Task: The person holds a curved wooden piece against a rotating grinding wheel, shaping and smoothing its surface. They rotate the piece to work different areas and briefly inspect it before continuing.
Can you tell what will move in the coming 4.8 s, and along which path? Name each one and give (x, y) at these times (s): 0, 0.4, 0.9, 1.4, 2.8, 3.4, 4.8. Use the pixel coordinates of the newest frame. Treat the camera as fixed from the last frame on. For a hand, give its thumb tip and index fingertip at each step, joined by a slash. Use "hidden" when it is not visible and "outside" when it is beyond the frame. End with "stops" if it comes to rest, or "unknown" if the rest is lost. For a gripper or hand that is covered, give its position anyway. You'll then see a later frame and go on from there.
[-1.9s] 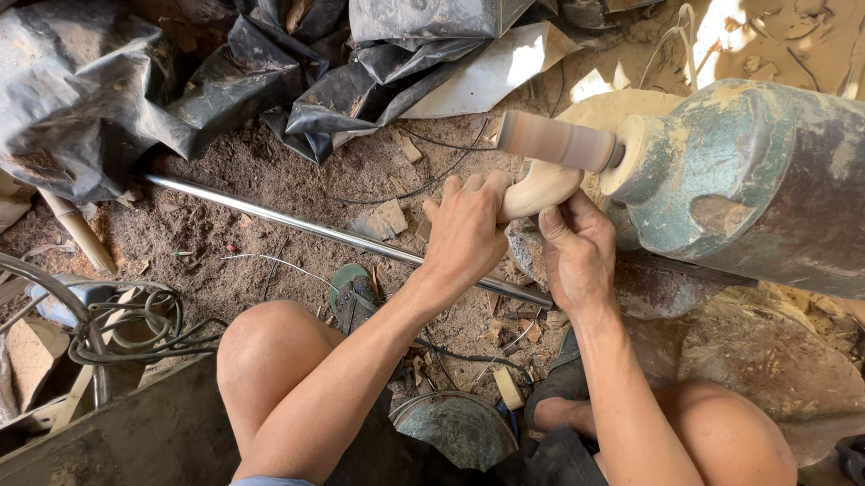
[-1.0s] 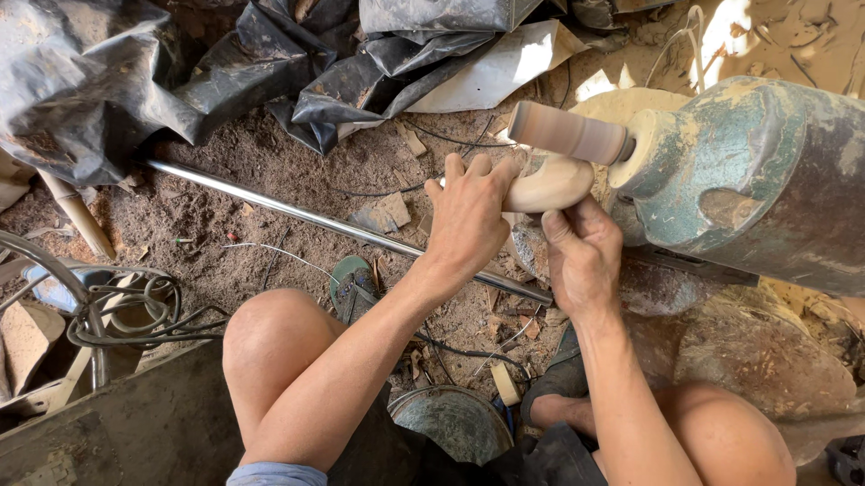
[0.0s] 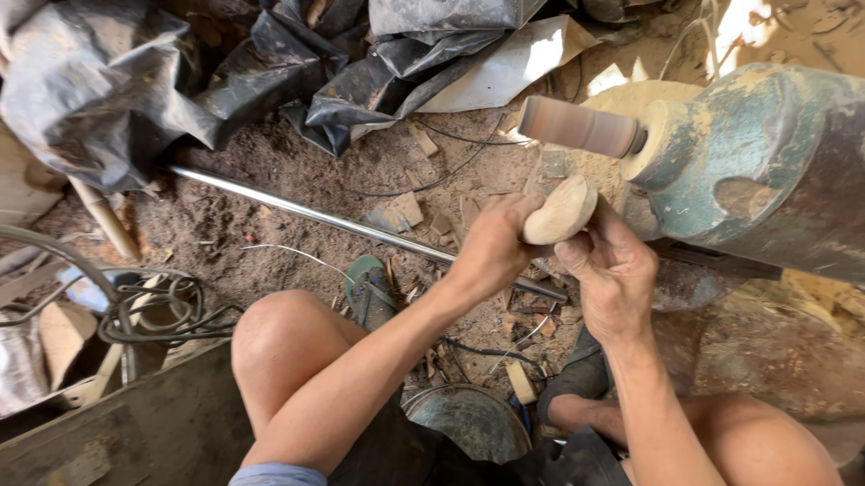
curved wooden handle with metal ferrule: (554, 219) (563, 220) (547, 201) (546, 174) (564, 212) (564, 188) (559, 212)
left hand: (557, 250)/(555, 212) (569, 264)/(564, 222) (561, 250)/(550, 209) (516, 190)/(526, 162) (574, 236)/(575, 209) (579, 235)/(576, 245) (538, 239)/(557, 212)
right hand: (561, 246)/(581, 191) (572, 243)/(587, 189) (562, 208)/(575, 171) (539, 207)/(585, 161) (549, 225)/(584, 168) (567, 192)/(560, 175) (533, 234)/(561, 207)

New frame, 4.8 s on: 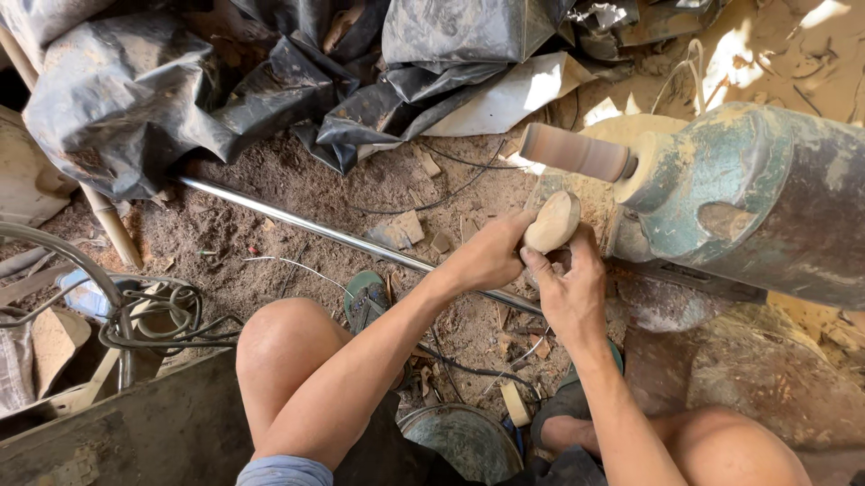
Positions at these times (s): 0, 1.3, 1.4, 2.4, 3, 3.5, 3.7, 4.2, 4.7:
curved wooden handle with metal ferrule: (549, 227) (554, 229) (546, 240) (490, 212) (502, 215) (505, 235) (505, 234) (507, 253) (537, 244)
left hand: (528, 252)/(546, 227) (517, 272)/(519, 252) (508, 270)/(511, 237) (456, 185)/(481, 170) (472, 197)/(483, 180) (486, 233)/(490, 187) (472, 221)/(487, 189) (494, 262)/(480, 190) (458, 212)/(476, 192)
right hand: (523, 247)/(550, 222) (551, 250)/(560, 211) (558, 253)/(575, 204) (522, 274)/(512, 248) (526, 284)/(514, 240) (509, 326)/(502, 277) (510, 323)/(500, 279) (513, 315)/(505, 261) (603, 263)/(564, 245)

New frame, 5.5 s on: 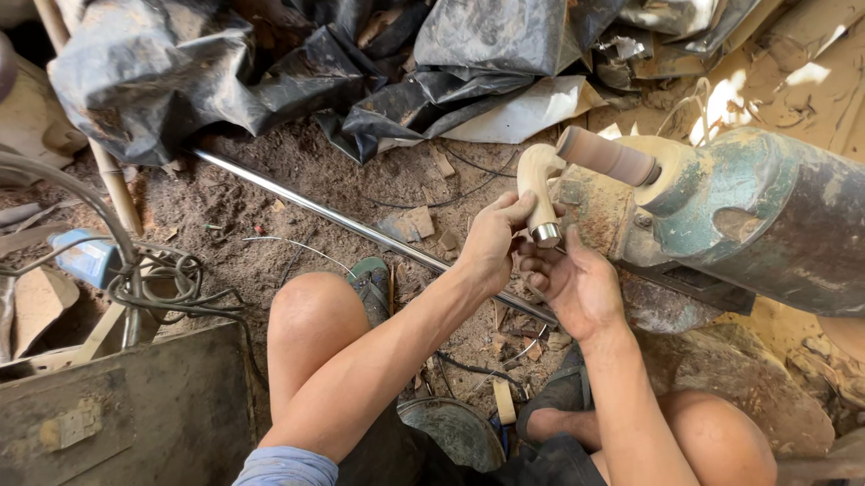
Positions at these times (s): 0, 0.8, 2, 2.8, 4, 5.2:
curved wooden handle with metal ferrule: (535, 186) (594, 140) (610, 141) (603, 152) (598, 142) (596, 153)
left hand: (526, 194)/(544, 195) (554, 151)/(581, 173) (569, 151)/(596, 178) (578, 171)/(598, 179) (572, 144)/(589, 175) (571, 164)/(592, 177)
right hand: (577, 229)/(542, 223) (600, 198)/(580, 184) (612, 202)/(596, 190) (602, 218)/(588, 197) (605, 197)/(591, 185) (606, 208)/(595, 196)

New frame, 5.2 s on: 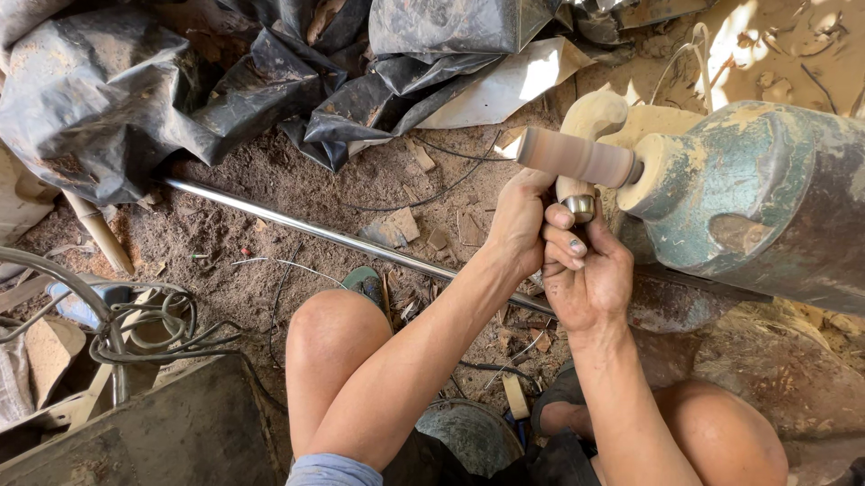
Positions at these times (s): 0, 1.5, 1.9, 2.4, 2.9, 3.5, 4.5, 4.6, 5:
curved wooden handle with metal ferrule: (577, 146) (578, 167) (582, 129) (574, 161) (583, 136) (583, 142) (588, 141) (586, 135) (590, 132)
left hand: (550, 162)/(577, 174) (547, 177)/(581, 182) (549, 152)/(574, 169) (548, 169)/(581, 195) (560, 157)/(578, 176) stops
right hand: (596, 210)/(580, 201) (591, 237)/(571, 209) (601, 193)/(579, 184) (596, 217)/(562, 215) (595, 204)/(580, 192) (594, 220)/(575, 196) (603, 212)/(581, 198) (606, 201)/(580, 191) (604, 199)/(586, 195)

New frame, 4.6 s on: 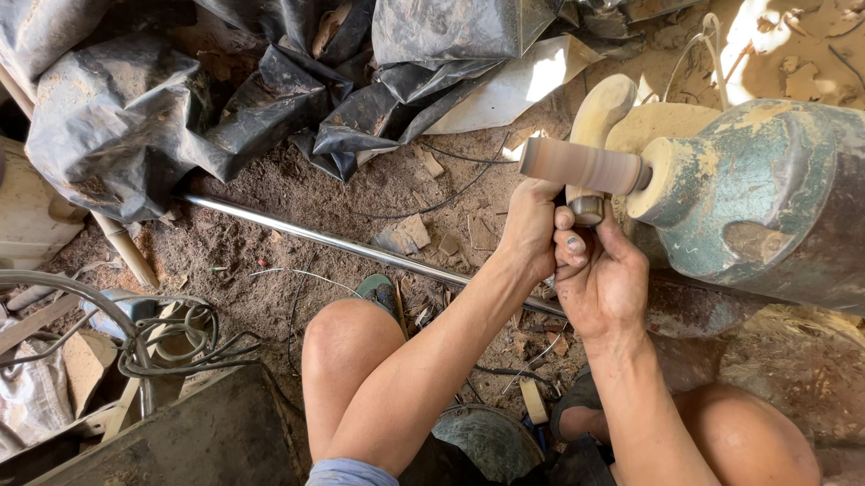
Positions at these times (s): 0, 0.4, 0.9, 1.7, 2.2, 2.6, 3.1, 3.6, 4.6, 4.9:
curved wooden handle with metal ferrule: (589, 140) (593, 136) (589, 174) (594, 143) (593, 155) (574, 193) (574, 172) (579, 159) (583, 155) (588, 136)
left hand: (565, 167)/(581, 179) (565, 164)/(577, 182) (560, 191)/(591, 192) (572, 169)/(588, 184) (567, 180)/(589, 192) (546, 189)/(590, 216) (551, 172)/(593, 194) (563, 179)/(584, 183) (568, 180)/(591, 187) (559, 155)/(567, 187)
right hand: (613, 208)/(585, 198) (611, 205)/(592, 202) (609, 240)/(574, 229) (614, 214)/(587, 203) (609, 230)/(580, 214) (603, 240)/(570, 238) (601, 237)/(571, 221) (609, 218)/(572, 211) (614, 218)/(583, 204) (616, 197)/(587, 183)

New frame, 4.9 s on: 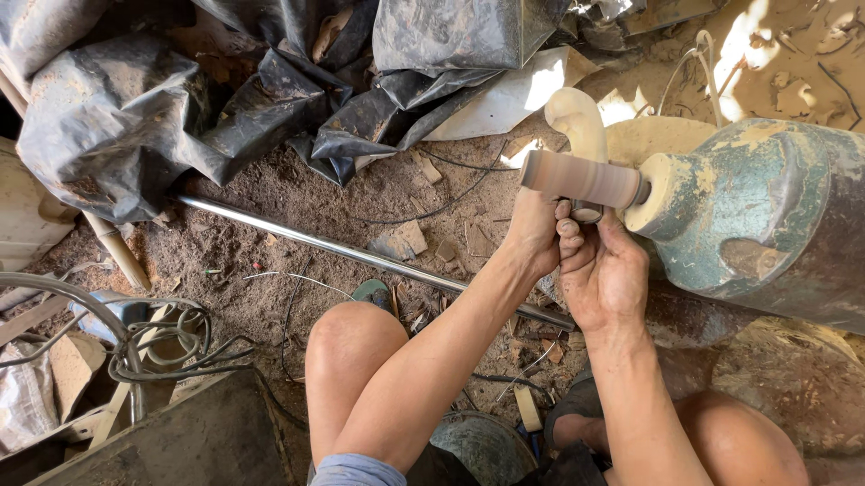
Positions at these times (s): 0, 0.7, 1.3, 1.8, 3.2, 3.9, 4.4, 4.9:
curved wooden handle with metal ferrule: (587, 146) (588, 167) (590, 169) (588, 191) (585, 187) (594, 142) (591, 143) (589, 198)
left hand: (558, 164)/(564, 195) (572, 187)/(586, 199) (571, 194)/(594, 203) (567, 195)/(596, 201) (558, 194)/(579, 190) (562, 161)/(579, 174) (560, 170)/(575, 182) (566, 198)/(593, 191)
right hand: (613, 207)/(584, 192) (611, 234)/(581, 223) (612, 234)/(581, 222) (611, 253)/(574, 245) (606, 247)/(575, 229) (611, 211)/(589, 188) (608, 212)/(589, 189) (610, 257)/(572, 247)

